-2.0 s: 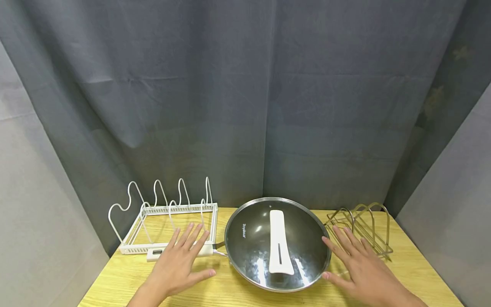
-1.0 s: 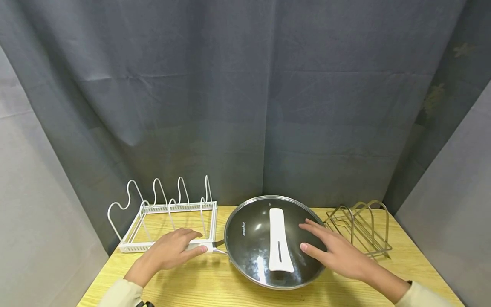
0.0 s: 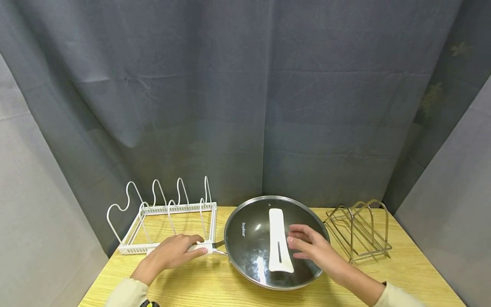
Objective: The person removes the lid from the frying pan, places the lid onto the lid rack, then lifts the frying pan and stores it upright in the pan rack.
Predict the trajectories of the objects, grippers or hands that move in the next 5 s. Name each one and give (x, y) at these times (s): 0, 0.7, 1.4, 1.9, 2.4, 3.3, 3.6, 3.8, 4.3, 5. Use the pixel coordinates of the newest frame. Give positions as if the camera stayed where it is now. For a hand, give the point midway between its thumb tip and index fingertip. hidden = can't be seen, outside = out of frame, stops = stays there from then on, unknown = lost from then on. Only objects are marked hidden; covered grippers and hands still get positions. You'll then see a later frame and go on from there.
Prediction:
right hand: (295, 230) (289, 235) (283, 243) (282, 246) (276, 247) (276, 245) stops

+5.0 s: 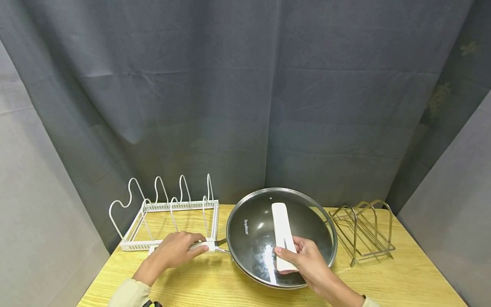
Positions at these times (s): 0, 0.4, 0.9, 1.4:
glass lid with white handle: (282, 237) (288, 234) (300, 227) (324, 217)
left hand: (216, 243) (219, 238) (234, 227) (249, 217)
right hand: (282, 244) (289, 240) (300, 237) (321, 229)

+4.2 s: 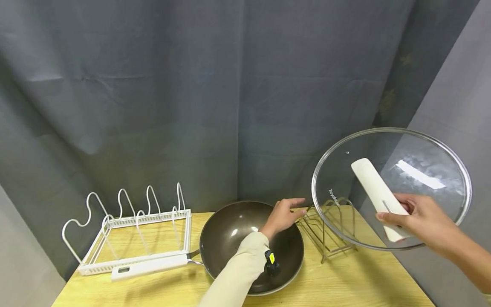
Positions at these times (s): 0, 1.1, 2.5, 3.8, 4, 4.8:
glass lid with white handle: (390, 189) (392, 185) (370, 193) (361, 195) (360, 196) (357, 198)
right hand: (381, 205) (381, 208) (365, 217) (357, 218) (356, 219) (353, 222)

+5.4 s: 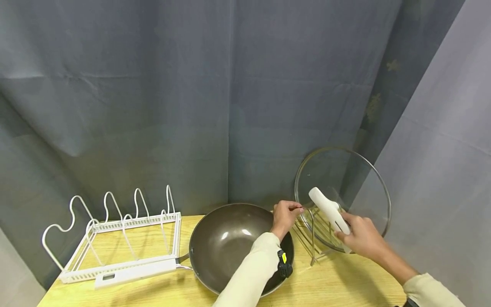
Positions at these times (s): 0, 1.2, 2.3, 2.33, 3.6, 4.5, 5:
glass lid with white handle: (342, 200) (336, 200) (334, 200) (334, 200) (328, 202) (324, 203) (322, 204)
right hand: (340, 223) (335, 223) (332, 222) (332, 223) (327, 224) (325, 229) (323, 231)

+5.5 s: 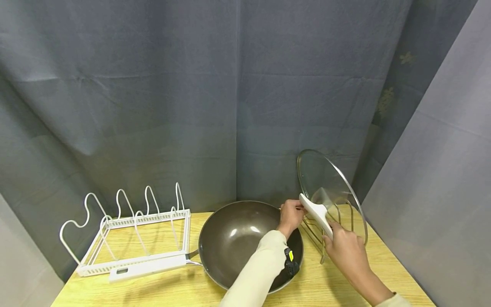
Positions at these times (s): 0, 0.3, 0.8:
left hand: (312, 207) (312, 207) (296, 199)

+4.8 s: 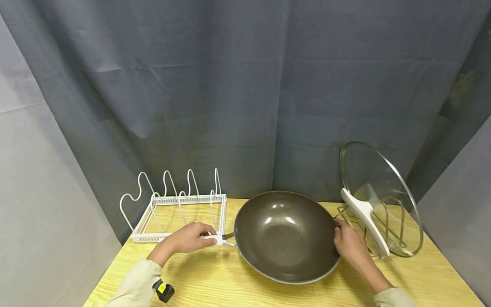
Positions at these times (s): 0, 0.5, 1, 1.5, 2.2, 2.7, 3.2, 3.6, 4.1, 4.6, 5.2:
dark frying pan with white handle: (288, 237) (288, 237) (288, 235) (287, 234) (287, 232) (286, 231) (284, 229) (283, 228) stops
left hand: (226, 237) (226, 238) (227, 242) (227, 242) (225, 252) (228, 255) (229, 260) (231, 263) (235, 269) (241, 273) (249, 279)
right hand: (341, 222) (340, 220) (338, 216) (337, 214) (333, 211) (330, 207) (325, 202) (321, 199) (317, 196) (312, 194) (308, 190)

